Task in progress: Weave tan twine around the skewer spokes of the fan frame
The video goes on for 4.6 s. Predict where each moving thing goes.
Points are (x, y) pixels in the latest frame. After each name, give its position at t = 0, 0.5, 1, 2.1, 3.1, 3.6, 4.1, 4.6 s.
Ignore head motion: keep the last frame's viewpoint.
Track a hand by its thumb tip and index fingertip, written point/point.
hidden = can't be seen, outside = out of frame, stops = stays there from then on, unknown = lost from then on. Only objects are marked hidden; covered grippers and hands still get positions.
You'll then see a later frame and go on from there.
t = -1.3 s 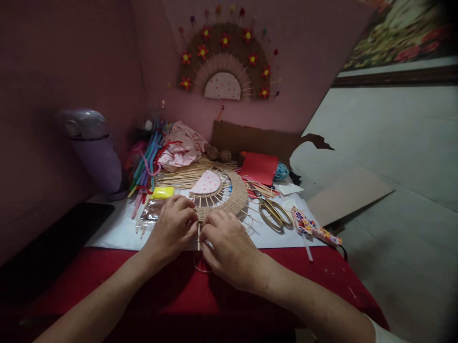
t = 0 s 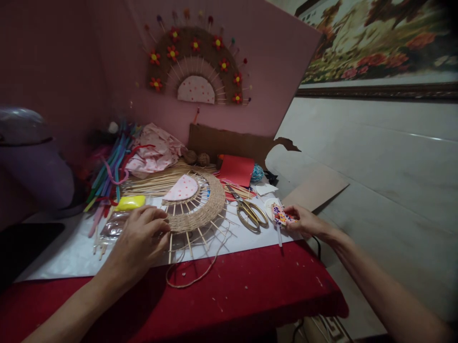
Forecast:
floral-patterned hot glue gun: (282, 216) (286, 218) (290, 222) (297, 217) (275, 213) (292, 214) (278, 225) (278, 224)
gold-handled scissors: (248, 211) (248, 211) (248, 211) (248, 211) (237, 205) (233, 203) stops
small whitish round disc: (271, 207) (274, 211) (278, 214) (282, 209) (266, 201) (283, 194) (260, 214) (255, 212)
right hand: (288, 227)/(283, 213) (292, 227)/(285, 215) (294, 229)/(292, 225) (293, 221)/(290, 219) (257, 208)/(261, 208) (290, 222)/(292, 215) (277, 233)/(276, 230) (276, 232)/(273, 231)

